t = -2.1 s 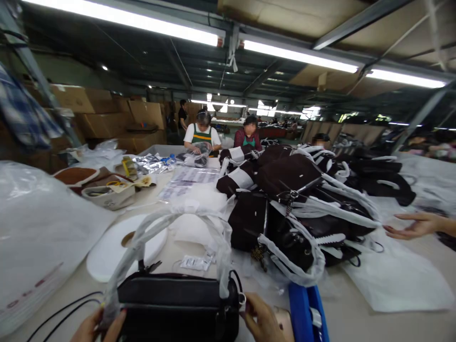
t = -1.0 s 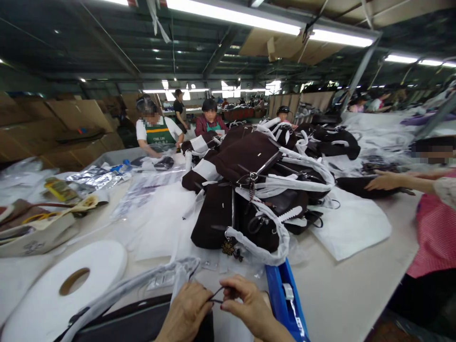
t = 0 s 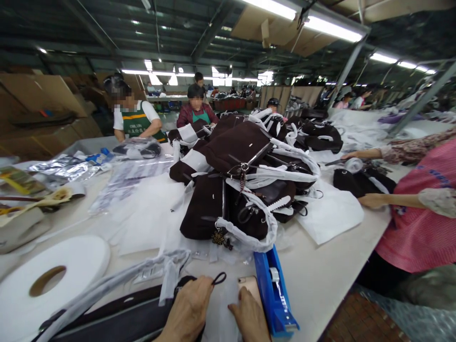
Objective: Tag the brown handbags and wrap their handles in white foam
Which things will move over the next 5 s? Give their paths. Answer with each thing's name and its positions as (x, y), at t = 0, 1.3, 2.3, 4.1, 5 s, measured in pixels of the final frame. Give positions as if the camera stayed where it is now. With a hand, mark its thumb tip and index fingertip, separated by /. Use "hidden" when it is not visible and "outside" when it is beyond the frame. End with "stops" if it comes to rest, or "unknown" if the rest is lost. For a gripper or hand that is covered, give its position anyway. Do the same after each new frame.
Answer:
dark brown handbag with foam-wrapped handles: (118, 315) (112, 318) (116, 314) (112, 327) (107, 331)
small white foam sheet: (221, 315) (221, 314) (226, 305) (221, 322) (217, 328)
right hand: (236, 307)/(237, 294) (229, 292)/(233, 286) (236, 280)/(241, 287) unknown

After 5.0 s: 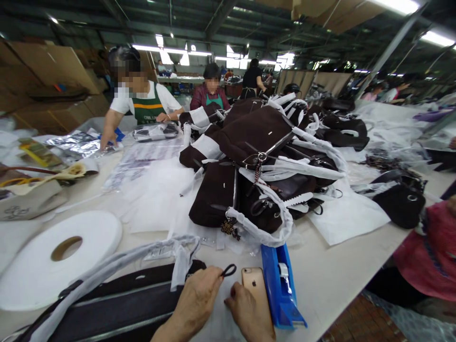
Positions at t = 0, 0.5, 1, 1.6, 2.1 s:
dark brown handbag with foam-wrapped handles: (121, 306) (124, 303) (123, 300) (125, 298) (134, 293)
small white foam sheet: (224, 314) (235, 308) (232, 309) (233, 305) (235, 300)
right hand: (232, 302)/(229, 297) (241, 292)/(244, 290) (261, 323)/(256, 324) (239, 285)/(235, 295) (251, 281)/(247, 286)

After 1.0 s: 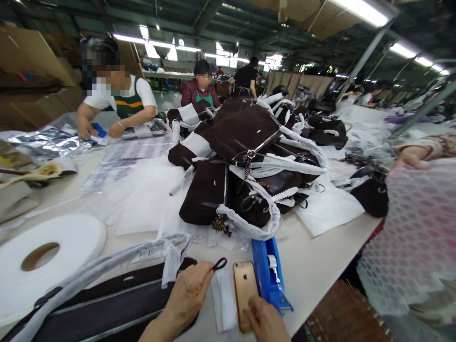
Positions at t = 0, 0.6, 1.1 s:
dark brown handbag with foam-wrapped handles: (110, 304) (112, 301) (121, 296)
small white foam sheet: (224, 302) (225, 298) (226, 292)
right hand: (253, 314)/(248, 315) (231, 280)/(227, 290) (242, 274)/(238, 279)

